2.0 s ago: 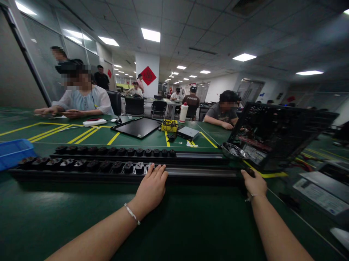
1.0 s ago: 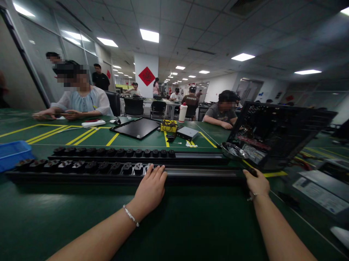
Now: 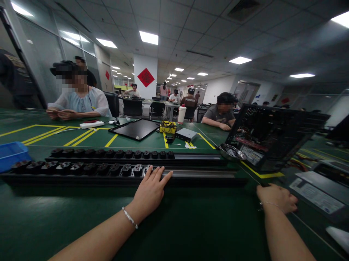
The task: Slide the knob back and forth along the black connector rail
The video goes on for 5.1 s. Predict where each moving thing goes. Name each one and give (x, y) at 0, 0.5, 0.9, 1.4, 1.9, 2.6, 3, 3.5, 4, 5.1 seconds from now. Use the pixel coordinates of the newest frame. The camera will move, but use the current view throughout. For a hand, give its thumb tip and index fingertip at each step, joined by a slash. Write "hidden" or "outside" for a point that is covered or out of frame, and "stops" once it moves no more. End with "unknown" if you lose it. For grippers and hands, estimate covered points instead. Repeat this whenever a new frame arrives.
black rail end cap: (266, 186) (266, 187) (268, 189) (272, 193) stops
left hand: (161, 185)/(172, 172) (165, 190)/(177, 177) (163, 188)/(176, 176) (164, 182)/(169, 167) (162, 178)/(157, 164) (162, 178)/(158, 164) (159, 180)/(156, 162) (158, 180)/(157, 164) stops
right hand: (259, 184)/(267, 185) (263, 187)/(270, 185) (255, 175)/(258, 168) (206, 172)/(202, 166) (206, 172)/(203, 166) (203, 177)/(200, 168) (203, 177)/(199, 170) stops

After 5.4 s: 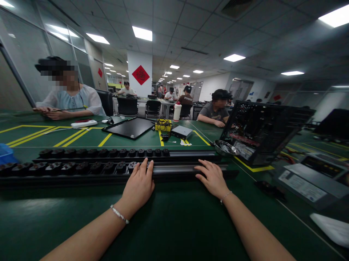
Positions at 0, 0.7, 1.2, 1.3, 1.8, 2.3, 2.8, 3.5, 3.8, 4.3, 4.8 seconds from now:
left hand: (151, 177)/(153, 162) (151, 178)/(155, 162) (150, 178)/(154, 162) (150, 178)/(154, 162) (151, 178)/(156, 162) (151, 184)/(156, 166) (151, 184)/(156, 168) (151, 183)/(157, 168) stops

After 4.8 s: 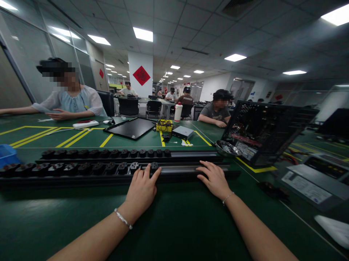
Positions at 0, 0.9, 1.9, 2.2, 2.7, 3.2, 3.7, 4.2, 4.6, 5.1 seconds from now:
left hand: (152, 184)/(160, 168) (152, 185)/(160, 168) (152, 184)/(161, 169) (153, 184)/(162, 168) (152, 184)/(162, 169) (153, 184)/(162, 169) (153, 185)/(162, 168) (155, 182)/(154, 168) (154, 182)/(154, 173) (153, 181)/(155, 174)

